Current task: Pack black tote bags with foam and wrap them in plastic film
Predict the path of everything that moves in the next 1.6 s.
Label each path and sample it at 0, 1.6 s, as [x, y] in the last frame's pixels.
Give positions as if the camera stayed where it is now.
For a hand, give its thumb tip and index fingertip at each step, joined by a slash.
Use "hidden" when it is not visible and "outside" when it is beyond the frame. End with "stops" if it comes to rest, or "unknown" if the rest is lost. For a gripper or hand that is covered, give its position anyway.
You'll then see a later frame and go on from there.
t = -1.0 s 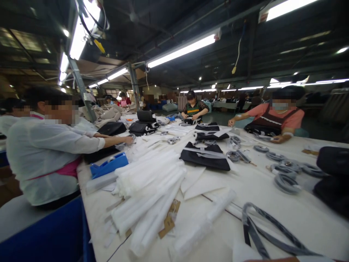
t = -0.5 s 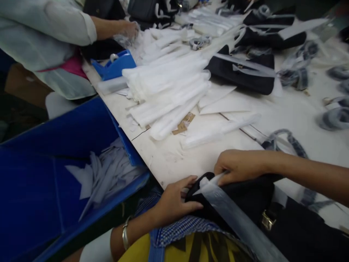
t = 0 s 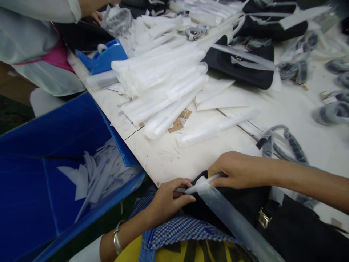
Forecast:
white foam strip: [201, 185] [216, 181]
left hand: [196, 200]/[194, 189] [183, 198]/[190, 198]
right hand: [212, 186]/[217, 186] [227, 203]/[230, 196]

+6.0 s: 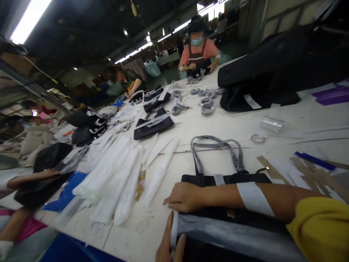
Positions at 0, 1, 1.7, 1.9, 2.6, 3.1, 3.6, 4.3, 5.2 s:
black tote bag: [232, 226] outside [231, 210] [232, 207] [231, 196] [230, 198] [230, 199] [229, 198] [228, 194]
left hand: [177, 233]/[170, 213] [189, 248]/[191, 225] [197, 142]/[195, 141] [197, 138]/[196, 141] [202, 123]/[204, 129] [202, 132]/[207, 126] [200, 122]/[203, 122] [199, 129]/[203, 121] [207, 131]/[205, 131]
right hand: [169, 209]/[163, 205] [248, 226]/[232, 202] [211, 146]/[209, 148] [211, 139]/[209, 140] [209, 127]/[209, 128] [216, 123]/[217, 126] [208, 128]/[207, 129] [209, 126]/[207, 129] [216, 132]/[214, 130]

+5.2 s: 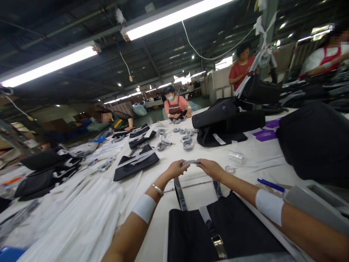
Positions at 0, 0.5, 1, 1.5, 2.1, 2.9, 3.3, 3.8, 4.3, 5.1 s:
black tote bag: [219, 237] [219, 236] [220, 235] [221, 236] [212, 204] [216, 203] [209, 211] [213, 218] [206, 207] [197, 188]
left hand: [189, 165]/[188, 166] [194, 155]/[191, 158] [189, 154]/[187, 162] [188, 156]/[185, 161] [192, 156]/[186, 164] [193, 161]/[191, 159] [183, 162]/[183, 165] [183, 170]/[183, 174] [185, 174]/[185, 175] [182, 164]/[183, 173]
right hand: [197, 165]/[196, 164] [198, 167]/[200, 169] [205, 167]/[200, 169] [206, 181]/[201, 175] [204, 181]/[199, 171] [195, 160]/[195, 165] [195, 164]/[196, 167] [200, 163]/[200, 167] stops

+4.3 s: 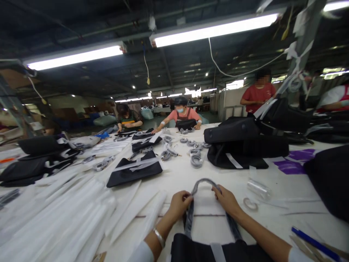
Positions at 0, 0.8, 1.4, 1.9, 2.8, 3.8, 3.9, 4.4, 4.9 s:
black tote bag: [218, 253] [207, 219] [203, 214] [203, 191] [207, 193] [223, 248] outside outside outside
coiled plastic-wrapped strap: [196, 161] [196, 161] [196, 161] [196, 161] [194, 160] [226, 183] [232, 191] [214, 235] [214, 227]
left hand: [193, 197]/[192, 198] [191, 183]/[190, 195] [195, 182]/[195, 181] [199, 186]/[199, 192] [198, 191]/[199, 192] [201, 185]/[198, 186] [204, 183]/[199, 184] [216, 202]/[209, 200] [218, 218]/[214, 210]
right hand: [214, 186]/[213, 192] [214, 186]/[212, 192] [210, 187]/[209, 193] [204, 192]/[206, 198] [193, 164]/[192, 159] [234, 171]/[224, 176] [245, 190]/[230, 184] [225, 244]/[212, 227] [220, 241]/[212, 235]

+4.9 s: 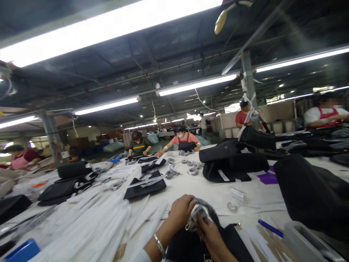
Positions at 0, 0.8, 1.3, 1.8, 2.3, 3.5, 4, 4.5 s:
black tote bag: [207, 246] outside outside outside outside outside stops
coiled plastic-wrapped strap: [197, 215] [197, 211] [200, 212] [197, 211] [194, 213] [191, 218] stops
left hand: [195, 201]/[195, 201] [195, 207]/[194, 205] [197, 215]/[197, 209] [192, 218]/[193, 211] [193, 222]/[190, 217] [189, 229]/[186, 221] stops
right hand: [196, 215]/[195, 218] [198, 214]/[197, 214] [202, 213]/[198, 214] [201, 215]/[197, 214] [211, 233]/[210, 231] [274, 243]/[270, 236] outside unknown

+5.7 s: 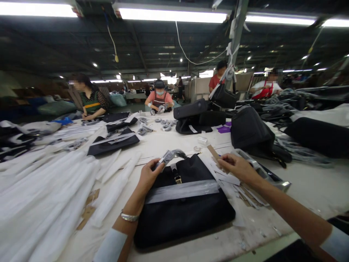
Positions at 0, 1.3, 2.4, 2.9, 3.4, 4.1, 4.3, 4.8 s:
brown paper strip: [215, 154] [184, 157] [191, 165] [188, 169] hidden hidden hidden hidden
right hand: [216, 161]/[217, 162] [186, 165]/[186, 165] [188, 172]/[186, 169] [188, 173]/[183, 167] [213, 159]/[210, 153] unknown

